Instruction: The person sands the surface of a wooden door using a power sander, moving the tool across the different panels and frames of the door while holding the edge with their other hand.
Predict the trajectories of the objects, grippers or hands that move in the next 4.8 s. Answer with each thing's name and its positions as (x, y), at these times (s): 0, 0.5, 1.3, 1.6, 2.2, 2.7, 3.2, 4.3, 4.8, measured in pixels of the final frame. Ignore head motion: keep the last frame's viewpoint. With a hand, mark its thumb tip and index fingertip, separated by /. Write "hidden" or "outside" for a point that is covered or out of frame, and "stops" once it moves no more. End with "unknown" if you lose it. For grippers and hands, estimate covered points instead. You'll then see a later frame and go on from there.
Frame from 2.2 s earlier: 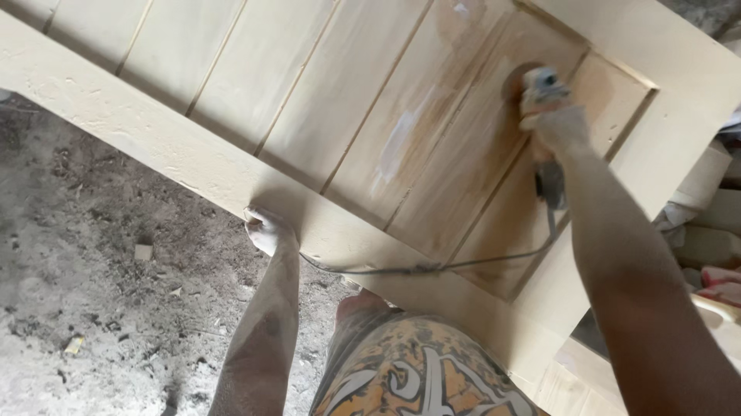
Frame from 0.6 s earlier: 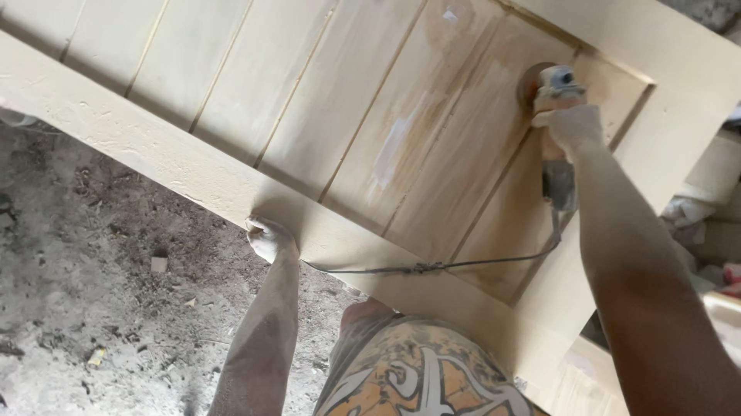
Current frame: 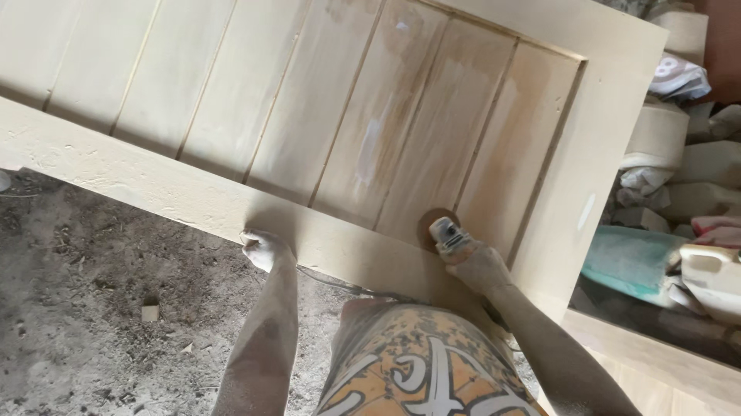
corded power sander: (463, 254) (505, 162) (449, 253) (474, 215) (489, 139) (454, 239) (524, 87) (510, 142) (488, 165)
black power cord: (365, 291) (420, 292) (383, 296) (416, 302) (415, 268) (389, 293) (420, 246) (420, 287) (415, 251)
right hand: (453, 268)/(453, 259) (501, 172)/(490, 165) (442, 264)/(433, 250) (472, 224)/(465, 218) (473, 135)/(472, 128) (447, 247)/(440, 237) (516, 82)/(506, 84) (497, 135)/(495, 130) (478, 165)/(475, 160)

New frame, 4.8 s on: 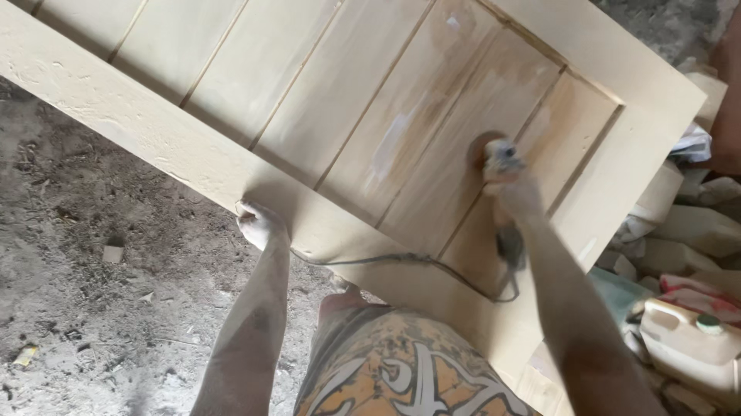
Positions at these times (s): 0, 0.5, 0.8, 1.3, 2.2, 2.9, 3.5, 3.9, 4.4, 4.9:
corded power sander: (504, 191) (462, 247) (503, 187) (448, 266) (484, 221) (503, 189) (486, 182) (452, 242) (520, 143) (482, 187)
black power cord: (408, 257) (398, 293) (401, 294) (378, 289) (385, 293) (400, 309) (405, 284) (374, 292) (408, 272) (404, 259)
right hand: (494, 188)/(491, 182) (452, 250)/(450, 238) (485, 183)/(485, 176) (442, 275)/(435, 273) (472, 217)/(467, 215) (487, 182)/(487, 169) (473, 182)/(473, 166) (456, 255)/(447, 252) (507, 142)/(507, 129) (468, 189)/(469, 181)

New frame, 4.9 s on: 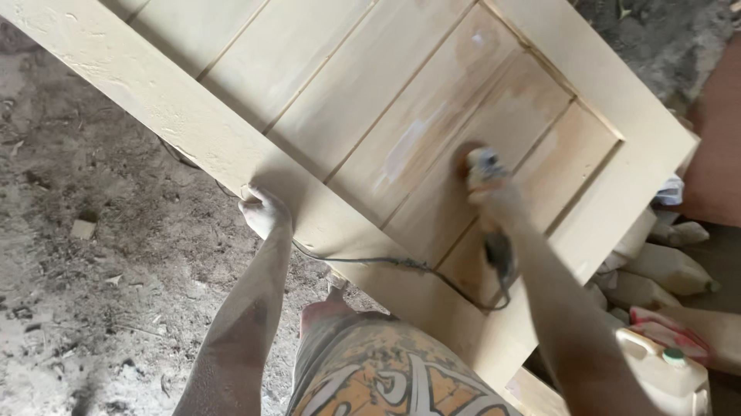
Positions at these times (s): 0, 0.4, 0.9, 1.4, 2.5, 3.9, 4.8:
corded power sander: (489, 199) (449, 237) (522, 149) (491, 186) (506, 220) (465, 265) (520, 189)
black power cord: (403, 262) (398, 272) (413, 270) (407, 262) (375, 289) (290, 270) (347, 248)
left hand: (252, 183)/(245, 201) (261, 190)/(263, 206) (262, 189)/(260, 206) (265, 187)/(259, 206) (140, 208)/(161, 195) (205, 180)/(219, 192) (151, 171)/(162, 185)
right hand: (475, 199)/(476, 191) (433, 240)/(432, 225) (504, 146)/(510, 140) (478, 182)/(480, 174) (491, 214)/(494, 212) (450, 272)/(451, 262) (505, 178)/(513, 173)

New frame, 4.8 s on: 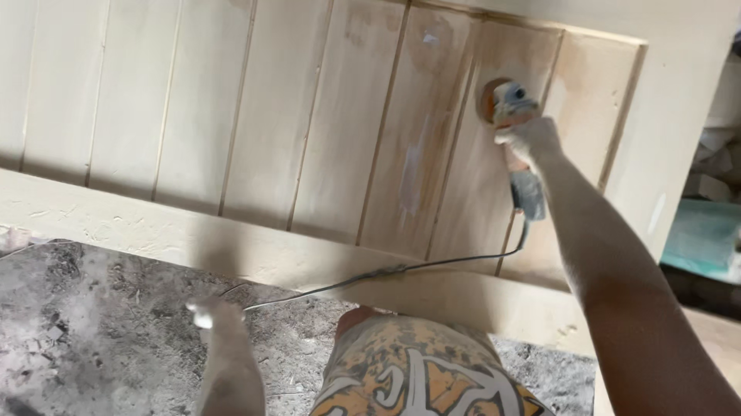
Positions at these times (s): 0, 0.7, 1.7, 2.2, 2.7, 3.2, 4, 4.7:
corded power sander: (518, 139) (482, 256) (516, 135) (470, 248) (497, 141) (494, 117) (461, 222) (463, 167)
black power cord: (388, 272) (375, 306) (404, 256) (373, 306) (426, 308) (400, 259) (409, 306) (411, 307)
left hand: (200, 292)/(216, 296) (197, 269)/(216, 265) (199, 253)/(218, 267) (180, 285)/(204, 279) (243, 274)/(217, 262) (223, 250)/(211, 269) (241, 261)/(212, 257) (201, 245)/(223, 244)
right hand: (495, 137)/(502, 127) (482, 270)/(476, 259) (500, 134)/(510, 130) (464, 253)/(458, 249) (489, 149)/(482, 145) (475, 117)/(483, 111) (460, 234)/(452, 230) (448, 165)/(451, 154)

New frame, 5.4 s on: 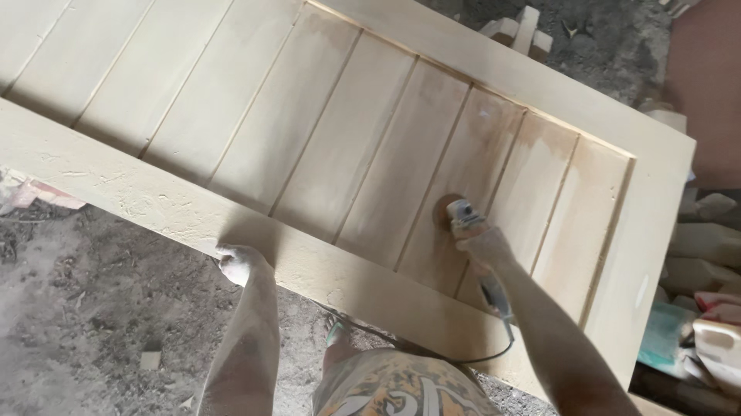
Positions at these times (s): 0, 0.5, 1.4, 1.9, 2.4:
corded power sander: (475, 244) (501, 161) (464, 239) (501, 156) (466, 248)
black power cord: (411, 348) (411, 330) (412, 341) (412, 329) (398, 312)
left hand: (218, 245)/(239, 251) (224, 241)/(243, 250) (227, 239)/(243, 251) (227, 239)/(239, 252) (243, 235)/(255, 249)
right hand: (458, 244)/(461, 238) (487, 157)/(488, 158) (447, 238)/(449, 232) (488, 156)/(489, 155) (450, 243)/(447, 236)

